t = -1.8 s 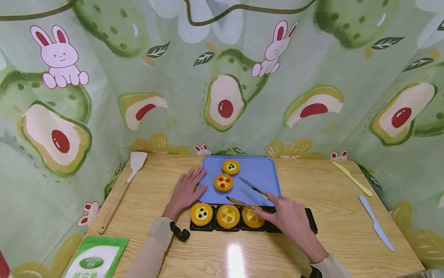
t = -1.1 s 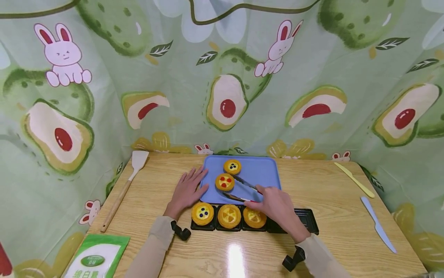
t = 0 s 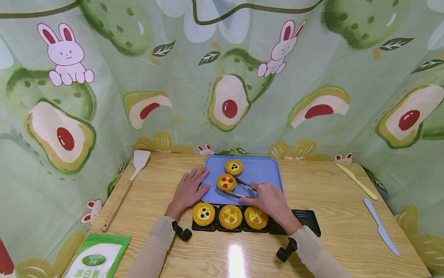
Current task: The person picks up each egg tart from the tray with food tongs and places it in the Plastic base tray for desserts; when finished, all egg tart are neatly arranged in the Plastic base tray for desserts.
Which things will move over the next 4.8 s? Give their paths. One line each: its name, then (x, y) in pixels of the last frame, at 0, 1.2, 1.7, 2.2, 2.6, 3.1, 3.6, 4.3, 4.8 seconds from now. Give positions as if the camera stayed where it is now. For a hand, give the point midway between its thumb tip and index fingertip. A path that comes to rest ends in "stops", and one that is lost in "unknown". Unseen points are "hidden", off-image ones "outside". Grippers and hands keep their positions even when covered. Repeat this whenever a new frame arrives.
metal food tongs with red handles: (242, 191) (245, 190) (252, 190) (264, 194) (274, 197) (290, 212) (301, 226) (299, 233) (301, 230)
egg tart with red fruit topping: (226, 183) (228, 180) (235, 180) (248, 180) (257, 184) (273, 197) (284, 210) (283, 218) (282, 219)
right hand: (248, 197) (251, 195) (258, 196) (270, 200) (280, 207) (295, 221) (306, 232) (306, 242) (307, 240)

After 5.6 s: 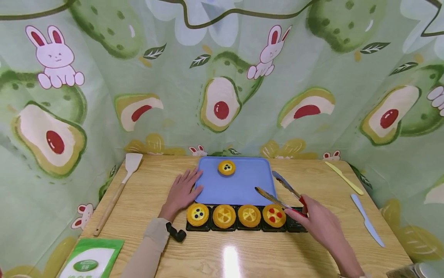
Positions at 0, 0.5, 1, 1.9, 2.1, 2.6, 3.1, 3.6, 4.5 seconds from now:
metal food tongs with red handles: (285, 196) (267, 184) (250, 176) (243, 174) (242, 174) (242, 174) (244, 173) (252, 175) (280, 196)
egg tart with blueberry topping: (227, 168) (227, 168) (227, 168) (227, 168) (227, 168) (227, 166) (228, 165) (235, 164) (262, 179)
right hand: (292, 209) (273, 192) (257, 184) (250, 180) (251, 180) (250, 181) (253, 180) (261, 185) (287, 209)

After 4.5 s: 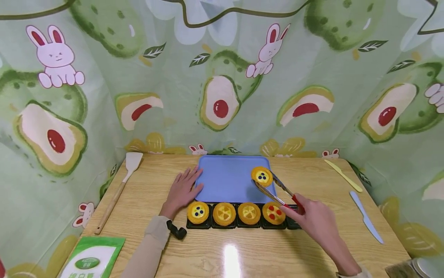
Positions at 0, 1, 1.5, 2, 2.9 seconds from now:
metal food tongs with red handles: (280, 194) (320, 230) (318, 235) (320, 229) (319, 195)
egg tart with blueberry topping: (262, 177) (301, 208) (299, 212) stops
right hand: (287, 206) (325, 244) (324, 249) (326, 245) (318, 208)

